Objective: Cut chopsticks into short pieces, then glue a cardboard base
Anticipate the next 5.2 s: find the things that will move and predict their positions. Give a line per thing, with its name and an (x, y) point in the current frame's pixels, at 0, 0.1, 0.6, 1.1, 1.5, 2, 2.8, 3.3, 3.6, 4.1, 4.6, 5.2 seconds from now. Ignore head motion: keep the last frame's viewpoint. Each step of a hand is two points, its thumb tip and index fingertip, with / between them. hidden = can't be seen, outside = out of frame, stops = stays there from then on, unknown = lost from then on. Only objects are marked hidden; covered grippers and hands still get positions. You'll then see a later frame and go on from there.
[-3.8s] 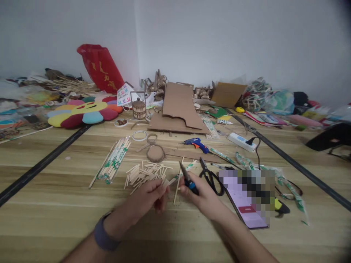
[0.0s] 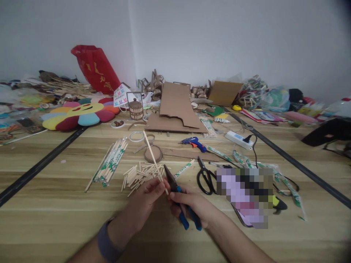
blue-handled pliers: (176, 191) (174, 195) (171, 188) (180, 183) (180, 184) (177, 184) (175, 184) (177, 190) (176, 193) stops
wooden chopstick: (156, 163) (159, 164) (146, 156) (154, 162) (155, 162) (151, 164) (152, 167) (162, 171) (166, 176) (169, 180) stops
left hand: (166, 182)/(167, 189) (168, 185)/(170, 191) (161, 177)/(163, 179) (171, 186)/(173, 192) (169, 183)/(173, 187) (167, 180)/(168, 187) (167, 181)/(168, 187) (168, 187)/(166, 195) (170, 193)/(171, 202) (172, 196)/(171, 206) (172, 196)/(171, 206) (168, 195)/(167, 201)
right hand: (169, 193)/(171, 196) (168, 198)/(168, 199) (169, 207)/(166, 196) (167, 190)/(171, 188) (166, 188)/(171, 185) (166, 195)/(170, 184) (166, 195)/(167, 183) (181, 208)/(175, 202) (182, 212)/(176, 207) (181, 213)/(176, 208) (183, 213)/(176, 208) (181, 208)/(172, 207)

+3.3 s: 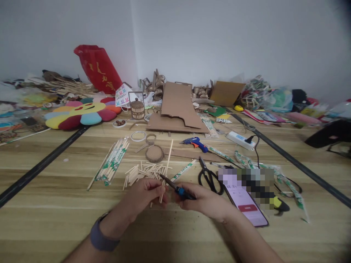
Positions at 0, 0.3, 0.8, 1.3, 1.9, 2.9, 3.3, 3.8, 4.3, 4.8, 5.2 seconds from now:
blue-handled pliers: (179, 190) (177, 193) (177, 195) (176, 194) (175, 194) (175, 192) (177, 187) (179, 181) (176, 182) (176, 192) (176, 194)
wooden chopstick: (167, 170) (171, 176) (173, 180) (174, 180) (174, 178) (175, 178) (167, 159) (185, 177) (186, 181) (181, 188) (178, 189)
left hand: (170, 186)/(168, 195) (172, 193)/(173, 202) (174, 196)/(172, 206) (174, 196)/(173, 206) (170, 195)/(168, 201) (171, 190)/(167, 202) (163, 176)/(162, 186) (164, 189)/(165, 198) (162, 191)/(164, 200) (174, 188)/(171, 201) (177, 201)/(175, 210)
right hand: (183, 207)/(177, 202) (183, 211)/(177, 207) (183, 213)/(178, 207) (184, 213)/(178, 208) (183, 208)/(173, 206) (182, 208)/(177, 204) (177, 202)/(173, 197) (178, 184)/(177, 183) (178, 186)/(178, 186) (181, 202)/(169, 187) (179, 203)/(166, 183)

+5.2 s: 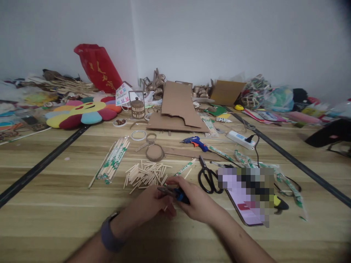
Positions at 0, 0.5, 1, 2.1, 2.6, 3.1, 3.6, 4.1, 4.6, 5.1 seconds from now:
blue-handled pliers: (175, 193) (169, 189) (170, 188) (184, 188) (179, 190) stops
wooden chopstick: (178, 188) (165, 172) (163, 171) (166, 170) (174, 178) stops
left hand: (177, 199)/(174, 208) (169, 188)/(169, 188) (172, 188)/(173, 186) (169, 181)/(166, 188) (175, 189)/(175, 197) (175, 189)/(173, 198) stops
right hand: (178, 201)/(166, 182) (168, 197)/(168, 173) (167, 196)/(169, 173) (180, 198)/(184, 198) (175, 200)/(177, 201) (175, 201)/(176, 201) (175, 200)/(174, 201) (176, 200)/(177, 201) (176, 202)/(175, 201) (176, 203)/(174, 200)

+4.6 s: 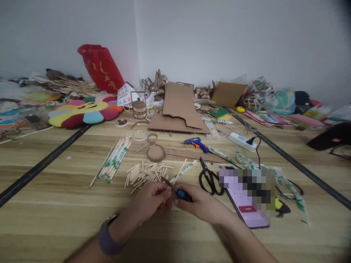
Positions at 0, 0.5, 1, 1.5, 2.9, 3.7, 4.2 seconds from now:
wooden chopstick: (177, 180) (177, 180) (178, 179) (180, 174) (175, 166) (175, 192) (174, 195)
left hand: (175, 190)/(174, 199) (178, 192)/(175, 200) (174, 192)/(173, 202) (172, 187)/(169, 202) (170, 183)/(168, 193) (178, 198)/(174, 208) (177, 198)/(174, 209)
right hand: (176, 203)/(176, 201) (177, 204)/(175, 201) (176, 200)/(174, 203) (175, 197)/(174, 198) (175, 199)/(173, 196) (180, 193)/(177, 188) (179, 196)/(176, 190)

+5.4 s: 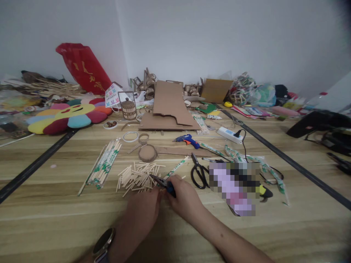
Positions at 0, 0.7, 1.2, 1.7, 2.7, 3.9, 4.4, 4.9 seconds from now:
blue-handled pliers: (166, 185) (178, 176) (159, 187) (169, 178) (165, 183) (163, 183) (164, 184) (167, 177)
wooden chopstick: (173, 183) (153, 159) (152, 159) (151, 156) (162, 168) (161, 167) (162, 167) (147, 155)
left hand: (157, 193)/(157, 197) (152, 172)/(153, 184) (155, 174)/(158, 182) (147, 168)/(151, 182) (157, 178)/(153, 194) (154, 177)/(152, 191) (153, 179)/(151, 191) (144, 167)/(148, 178)
right hand: (168, 192)/(166, 187) (168, 180)/(170, 182) (163, 215)/(155, 200) (177, 198)/(165, 183) (175, 205)/(165, 194) (170, 204)/(164, 197) (171, 202)/(167, 198) (166, 192)/(163, 185)

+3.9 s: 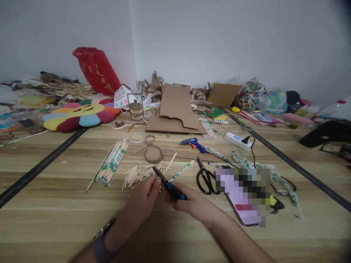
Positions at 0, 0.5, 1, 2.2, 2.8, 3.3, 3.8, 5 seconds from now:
blue-handled pliers: (169, 186) (169, 187) (174, 179) (172, 181) (179, 181) (172, 185) (179, 180) (175, 179)
wooden chopstick: (167, 169) (168, 169) (154, 157) (178, 184) (173, 194) (168, 197) (168, 183) (167, 184)
left hand: (161, 178)/(157, 193) (159, 181)/(157, 193) (151, 168)/(154, 180) (155, 197)/(160, 198) (170, 185)/(166, 198) (176, 192)/(174, 204) (170, 183)/(169, 192) (169, 182)/(167, 191)
right hand: (175, 208)/(170, 200) (177, 206)/(172, 201) (172, 195)/(169, 188) (173, 190)/(171, 182) (176, 188)/(175, 186) (172, 195)/(165, 179) (170, 192)/(171, 171) (167, 195)/(168, 176)

